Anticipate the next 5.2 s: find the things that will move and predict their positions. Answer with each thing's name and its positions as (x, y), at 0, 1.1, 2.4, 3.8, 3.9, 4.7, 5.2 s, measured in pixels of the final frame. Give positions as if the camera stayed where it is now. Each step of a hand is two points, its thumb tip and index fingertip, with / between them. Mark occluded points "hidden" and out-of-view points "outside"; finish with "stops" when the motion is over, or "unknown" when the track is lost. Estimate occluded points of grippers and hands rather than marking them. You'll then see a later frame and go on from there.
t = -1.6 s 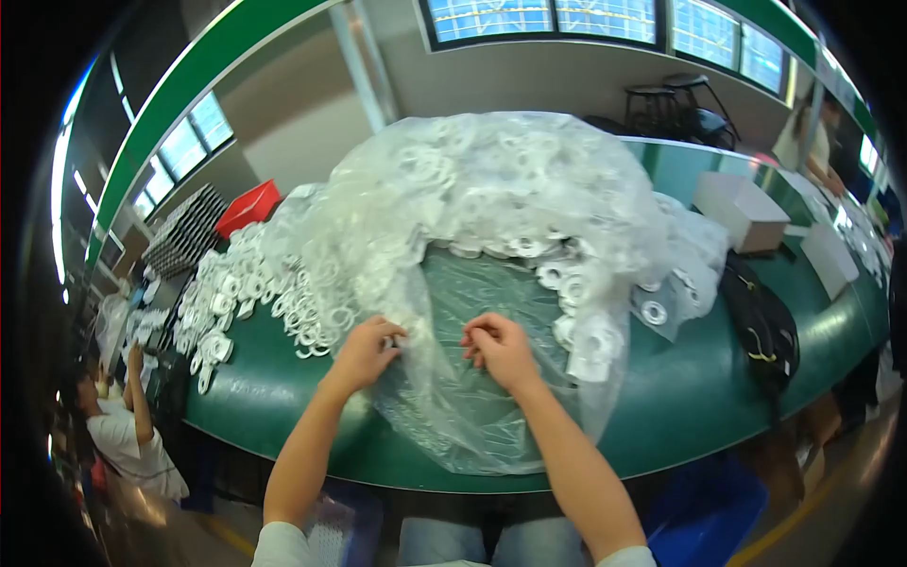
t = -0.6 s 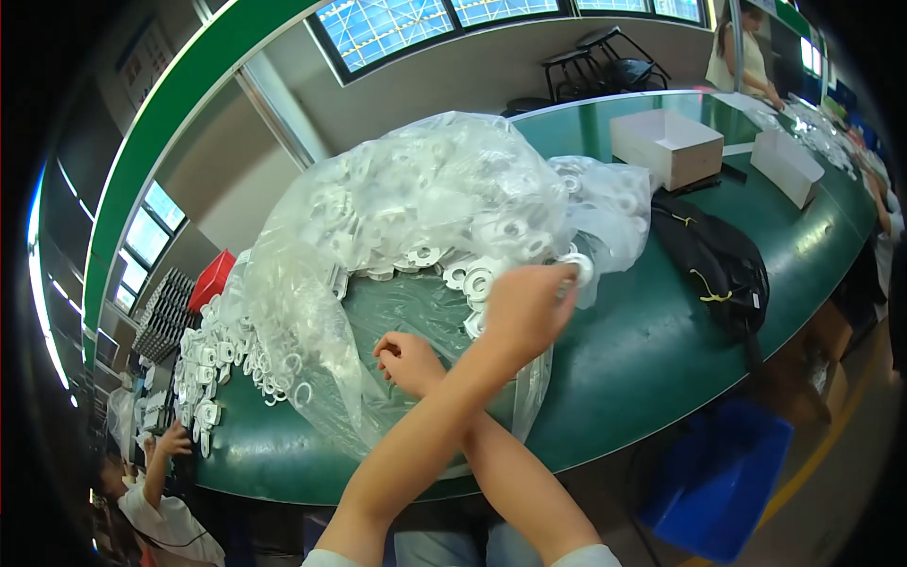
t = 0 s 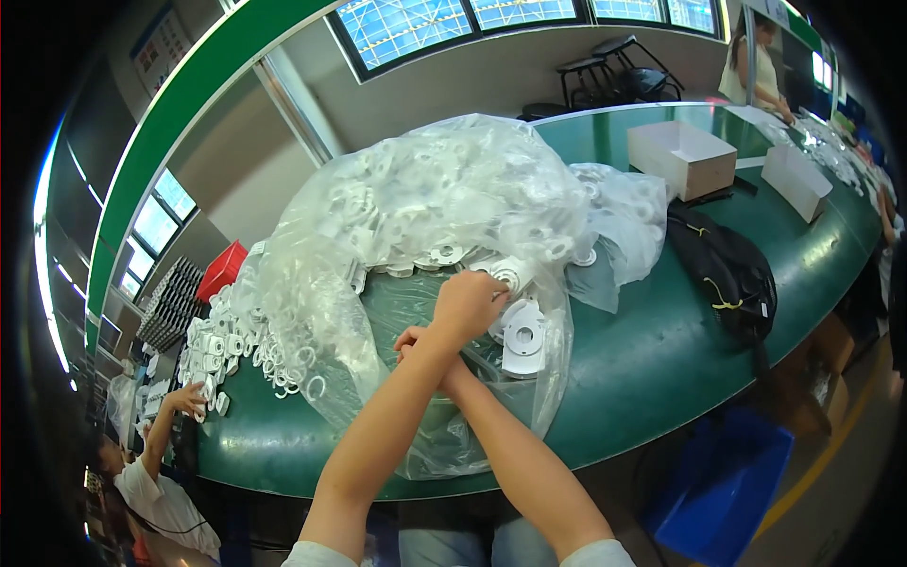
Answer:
white plastic housing with round hole: (510, 275) (412, 351) (423, 341) (420, 342) (420, 342) (414, 348) (414, 358)
white round plastic disc insert: (503, 282) (391, 353) (408, 339) (403, 340) (403, 340) (398, 344) (405, 347)
white C-shaped clip ring: hidden hidden (376, 341) (397, 342) stops
left hand: (504, 299)/(503, 290) (377, 376)/(387, 361) (364, 346)/(373, 353) (394, 358)/(394, 352) (395, 358)/(395, 352) (382, 352)/(390, 349) (385, 354)/(386, 340)
right hand: (398, 358)/(397, 353) (420, 327)/(407, 334) (425, 335)/(421, 320) (413, 347)/(414, 330) (414, 346)/(415, 330) (411, 354)/(411, 342) (408, 366)/(400, 351)

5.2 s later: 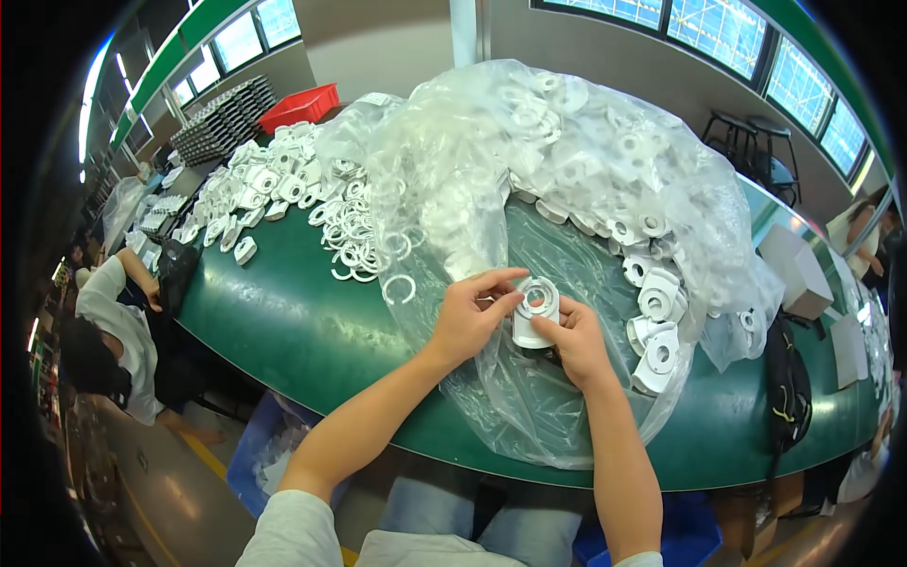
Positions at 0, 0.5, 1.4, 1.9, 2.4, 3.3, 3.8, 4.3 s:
white plastic housing with round hole: (536, 312) (540, 312) (532, 312) (537, 317) (526, 335) (522, 319) (278, 263) (269, 238)
white round plastic disc insert: (537, 298) (542, 298) (529, 300) (537, 303) (523, 321) (521, 303) hidden hidden
white C-shaped clip ring: (536, 295) (539, 295) (528, 295) (536, 295) (523, 312) (520, 299) hidden hidden
left hand: (518, 295)/(525, 280) (519, 296)/(525, 283) (509, 291)/(515, 292) (517, 296)/(522, 290) (517, 303)/(522, 299) (509, 314)/(514, 287) (288, 260)/(268, 235) (617, 303)/(634, 295)
right hand: (533, 320)/(526, 298) (534, 320)/(529, 297) (531, 315)/(525, 301) (548, 296)/(529, 308) (539, 302)/(527, 324) (527, 320)/(522, 302) (512, 316)/(505, 305) (527, 312)/(526, 297)

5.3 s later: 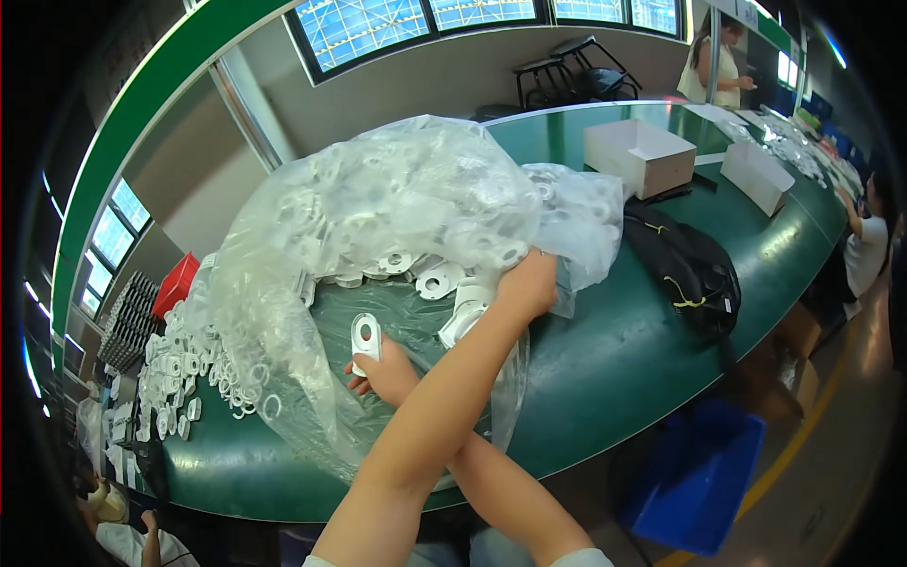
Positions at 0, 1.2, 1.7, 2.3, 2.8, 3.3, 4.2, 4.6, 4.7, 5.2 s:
white plastic housing with round hole: (366, 342) (370, 358) (367, 359) (362, 359) (362, 356) (357, 364) (345, 374) (349, 372) stops
white round plastic disc insert: hidden (381, 338) (378, 338) (374, 340) (375, 339) (368, 347) (360, 358) (364, 355) stops
white C-shaped clip ring: (271, 407) (271, 407) (272, 417) (309, 396) (345, 375) (357, 353) (349, 360) stops
left hand: (547, 277)/(552, 266) (337, 392)/(327, 357) (280, 426)/(276, 422) (353, 359)/(343, 363) (339, 365)/(338, 354) (347, 352)/(348, 347) (343, 355)/(340, 348) stops
right hand: (357, 356)/(357, 342) (386, 342)/(381, 351) (382, 343)/(379, 352) (377, 345)/(374, 349) (378, 340)/(374, 347) (384, 328)/(368, 354) (363, 375)/(359, 364) (367, 368)/(361, 361) stops

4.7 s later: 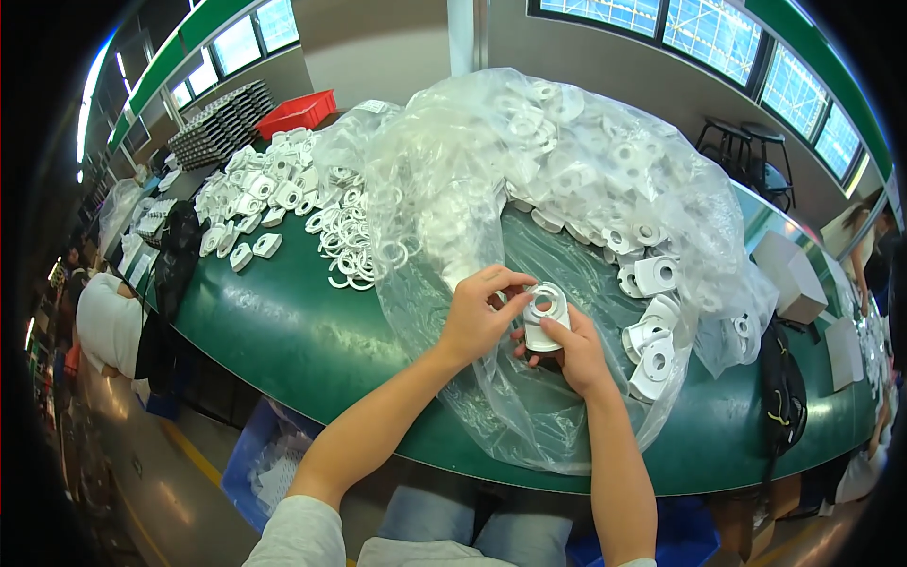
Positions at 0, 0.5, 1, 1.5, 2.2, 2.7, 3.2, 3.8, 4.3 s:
white plastic housing with round hole: (546, 318) (547, 316) (551, 317) (542, 316) (548, 317) (543, 320) (542, 319) (537, 329) (535, 338)
white round plastic disc insert: (544, 303) (545, 302) (548, 301) (540, 300) (544, 303) (540, 306) (541, 304) (534, 313) (532, 325)
right hand: (545, 317)/(533, 304) (546, 317)/(534, 301) (559, 305)/(535, 304) (560, 300)/(531, 304) (546, 317)/(535, 305) (541, 323)/(530, 305) (540, 322)/(529, 302) (549, 307)/(526, 312) (552, 306)/(528, 328)

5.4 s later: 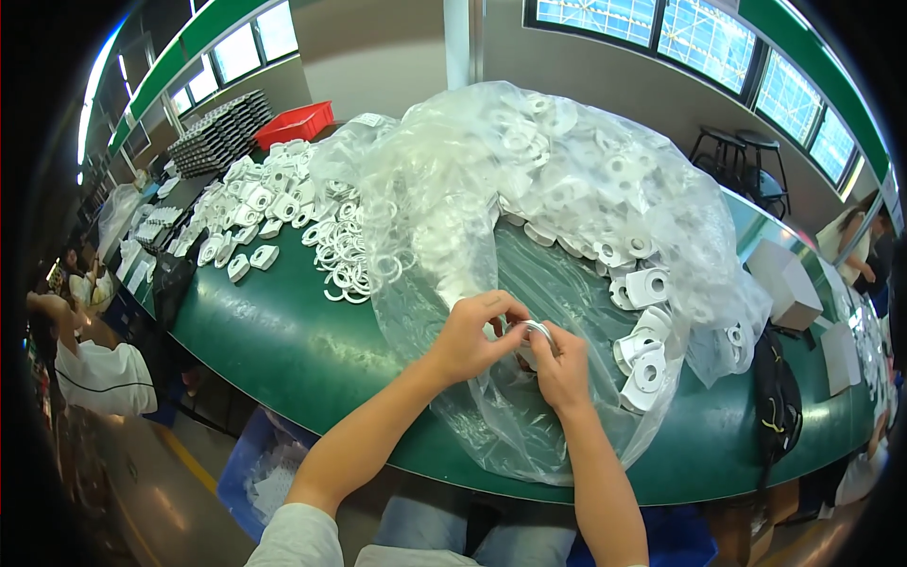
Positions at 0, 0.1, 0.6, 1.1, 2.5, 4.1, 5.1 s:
white plastic housing with round hole: (531, 346) (529, 347) (526, 356) (532, 364) (537, 341) (543, 349) (528, 328)
white round plastic disc insert: hidden hidden (523, 343) (527, 352) hidden hidden (532, 311)
white C-shaped clip ring: (536, 332) (533, 332) (527, 330) (528, 337) (539, 338) hidden (532, 306)
left hand: (522, 329)/(524, 318) (521, 329)/(523, 319) (516, 329)/(521, 318) (520, 337)/(526, 327) (522, 341)/(530, 326) (527, 352)/(535, 341) (519, 327)/(525, 308)
right hand: (533, 332)/(527, 340) (533, 332)/(528, 341) (533, 333)/(520, 340) (539, 339)/(517, 346) (539, 348)/(540, 338) (544, 358)/(543, 338) (545, 326)/(533, 315)

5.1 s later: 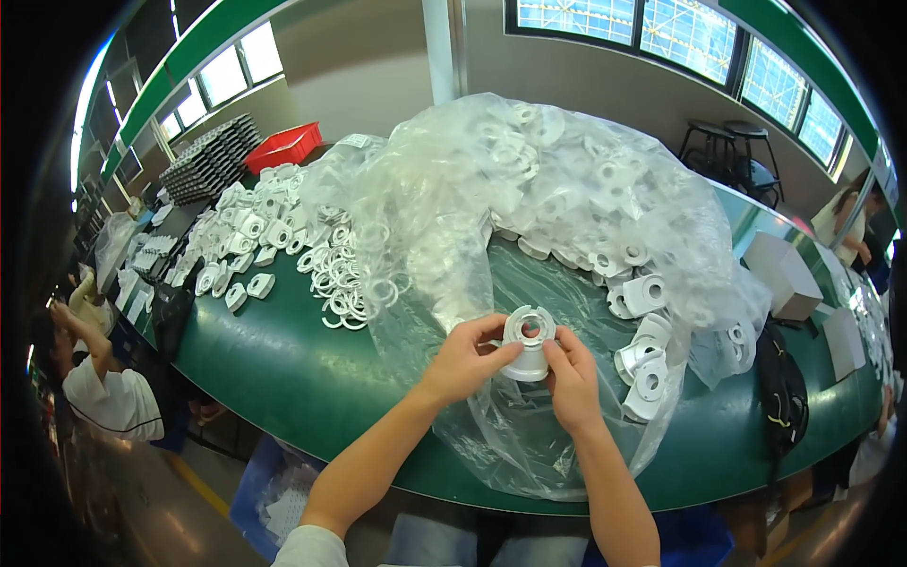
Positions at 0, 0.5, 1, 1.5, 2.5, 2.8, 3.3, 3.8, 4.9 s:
white plastic housing with round hole: (527, 346) (531, 344) (532, 345) (544, 368) (532, 353) (533, 374) (529, 357) (504, 366) (242, 301)
white round plastic disc insert: (530, 329) (532, 335) hidden hidden (537, 338) (545, 356) (534, 338) (519, 346) hidden
white C-shaped clip ring: (530, 323) (533, 331) hidden hidden (537, 334) (544, 348) (533, 332) (518, 341) hidden
left hand: (518, 346)/(523, 326) (527, 356)/(532, 338) (515, 347)/(524, 325) (521, 369)/(534, 355) (520, 344)/(527, 326) (530, 355)/(534, 341) (512, 333)/(516, 326) (498, 349)/(497, 341) (329, 302)/(333, 297)
right hand: (544, 343)/(531, 332) (533, 355)/(534, 334) (544, 355)/(538, 335) (541, 373)/(544, 354) (544, 346)/(540, 329) (546, 348)/(541, 338) (564, 335)/(544, 329) (562, 330)/(544, 327) (549, 339)/(538, 340)

